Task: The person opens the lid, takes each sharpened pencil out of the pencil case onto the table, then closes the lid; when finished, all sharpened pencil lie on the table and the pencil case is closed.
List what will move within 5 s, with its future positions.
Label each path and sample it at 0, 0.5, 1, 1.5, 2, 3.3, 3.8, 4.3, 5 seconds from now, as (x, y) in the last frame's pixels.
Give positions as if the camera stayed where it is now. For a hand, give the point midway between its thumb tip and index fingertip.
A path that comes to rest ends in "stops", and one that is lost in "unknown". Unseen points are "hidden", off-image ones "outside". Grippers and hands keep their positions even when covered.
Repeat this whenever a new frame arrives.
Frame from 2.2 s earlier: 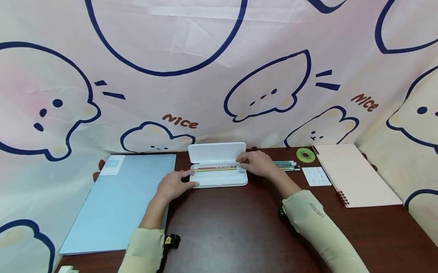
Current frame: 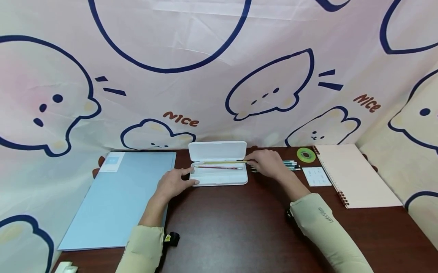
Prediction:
yellow pencil: (225, 162) (236, 166) (253, 167) (270, 168) (275, 174) stops
right hand: (241, 162) (252, 163) (268, 164) (286, 168) (292, 172) (290, 172) (284, 169) (257, 161) (232, 162)

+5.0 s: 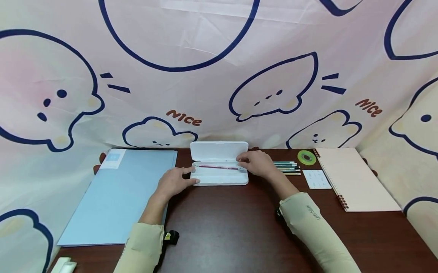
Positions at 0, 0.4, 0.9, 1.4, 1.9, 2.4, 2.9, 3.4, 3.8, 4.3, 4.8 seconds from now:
pink pencil: (220, 168) (220, 167) (221, 168) (222, 165) (239, 158) (265, 155) (274, 162) (277, 175) stops
right hand: (234, 163) (232, 165) (232, 170) (236, 166) (253, 162) (278, 158) (291, 166) (293, 175) stops

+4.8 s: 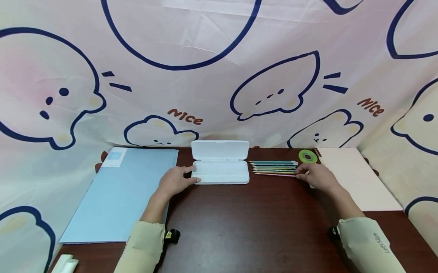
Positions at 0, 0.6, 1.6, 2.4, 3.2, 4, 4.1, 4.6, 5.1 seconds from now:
white pencil case with hinged lid: (220, 162) (220, 162) (220, 162) (220, 162) (220, 163) (220, 170) stops
right hand: (292, 175) (293, 174) (285, 163) (256, 148) (244, 143) (238, 158) (238, 161) (237, 170) (237, 172)

